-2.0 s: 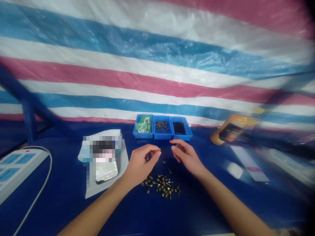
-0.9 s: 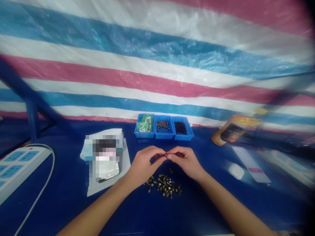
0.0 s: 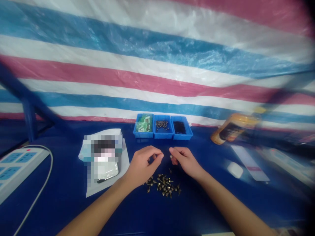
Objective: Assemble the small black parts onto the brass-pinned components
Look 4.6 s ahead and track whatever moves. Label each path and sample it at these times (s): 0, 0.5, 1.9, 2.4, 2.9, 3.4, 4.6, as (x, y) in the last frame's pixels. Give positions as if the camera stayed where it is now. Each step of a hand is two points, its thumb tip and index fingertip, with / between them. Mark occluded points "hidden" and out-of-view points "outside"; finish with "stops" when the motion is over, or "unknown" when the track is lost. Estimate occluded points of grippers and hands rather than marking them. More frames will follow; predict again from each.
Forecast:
brass-pinned component: (170, 170) hidden (167, 167) (166, 157) (164, 155) (165, 155) (172, 154)
right hand: (171, 148)/(173, 160) (167, 171)/(167, 166) (169, 167)/(168, 169) (168, 160)/(167, 161) (167, 159)/(162, 156) (168, 158)/(165, 157) (172, 148)/(178, 161)

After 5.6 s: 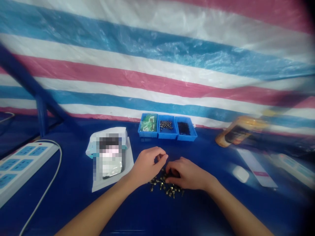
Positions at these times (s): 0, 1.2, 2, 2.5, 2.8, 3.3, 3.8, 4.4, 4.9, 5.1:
brass-pinned component: hidden hidden (166, 170) (169, 161) (170, 159) (169, 159) (170, 159) (169, 162) stops
left hand: (166, 156)/(165, 160) (166, 156)/(165, 160) (165, 156)/(165, 161) (166, 156)/(166, 161) (168, 158)/(166, 162) (167, 158)/(168, 161) (167, 156)/(167, 162) (168, 157)/(165, 165) (169, 161)/(168, 167) (169, 161)/(169, 168)
right hand: (168, 182)/(171, 178) (170, 172)/(165, 171) (170, 171)/(165, 171) (172, 165)/(169, 164) (173, 162)/(169, 161) (171, 163)/(170, 161) (170, 163)/(169, 160) (169, 164)/(173, 164) stops

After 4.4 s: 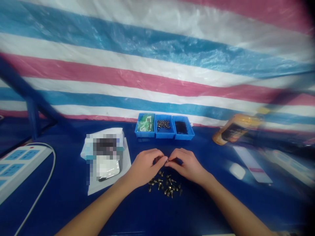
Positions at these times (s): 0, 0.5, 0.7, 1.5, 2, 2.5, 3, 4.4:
left hand: (165, 157)/(163, 165) (167, 161)/(165, 167) (167, 161)/(167, 168) (168, 163)/(165, 168) (165, 153)/(162, 162) (162, 152)/(161, 158) (162, 154)/(163, 159) (167, 159)/(166, 166)
right hand: (167, 164)/(171, 163) (167, 166)/(170, 165) (168, 166)/(171, 165) (169, 164)/(166, 164) (176, 145)/(177, 136) (165, 163)/(162, 161) (165, 163)/(165, 160) (165, 163)/(168, 162)

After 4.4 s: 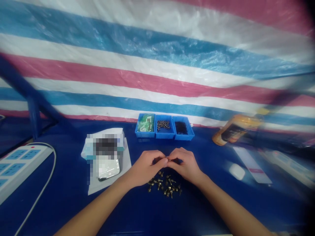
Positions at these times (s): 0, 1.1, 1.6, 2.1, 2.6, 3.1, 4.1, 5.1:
brass-pinned component: (167, 160) (167, 159) (173, 157) hidden hidden hidden hidden hidden
left hand: (167, 159)/(165, 166) (166, 155)/(163, 164) (162, 150)/(159, 160) (162, 151)/(159, 160) (162, 151)/(161, 159) (165, 156)/(164, 162) (164, 157)/(166, 161) (160, 150)/(161, 154)
right hand: (165, 163)/(168, 163) (170, 158)/(172, 165) (174, 150)/(181, 164) (172, 161)/(165, 159) (171, 164)/(166, 166) (171, 158)/(171, 157) (170, 154)/(170, 163) (171, 157)/(168, 153)

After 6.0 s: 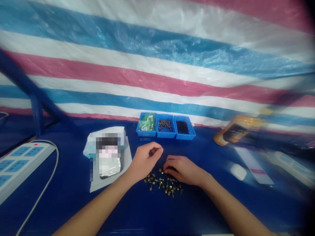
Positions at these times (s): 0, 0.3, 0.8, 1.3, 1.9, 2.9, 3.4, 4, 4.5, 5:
brass-pinned component: (162, 171) (166, 164) (168, 154) (168, 157) hidden (171, 157) hidden hidden hidden hidden
left hand: (162, 150)/(163, 153) (163, 152)/(164, 155) (168, 158)/(166, 164) (168, 161)/(167, 164) (159, 148)/(158, 152) (162, 153)/(162, 156) stops
right hand: (167, 172)/(164, 173) (170, 164)/(168, 166) (172, 156)/(171, 155) (169, 154)/(175, 165) (171, 150)/(169, 148) (171, 152)/(176, 162) (180, 142)/(177, 139) (161, 171)/(157, 170) (160, 170)/(159, 165) (157, 167)/(156, 164)

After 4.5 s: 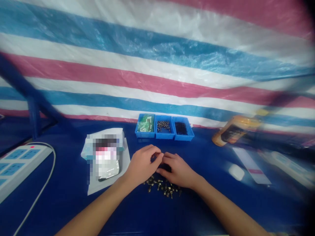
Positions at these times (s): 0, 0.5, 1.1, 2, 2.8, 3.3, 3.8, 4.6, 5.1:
right hand: (158, 171)/(158, 166) (156, 168)/(154, 165) (164, 158)/(158, 160) (184, 138)/(185, 139) (172, 158)/(169, 159) (174, 148)/(175, 150) (170, 155)/(169, 151) (171, 172)/(168, 166) (174, 154)/(170, 155)

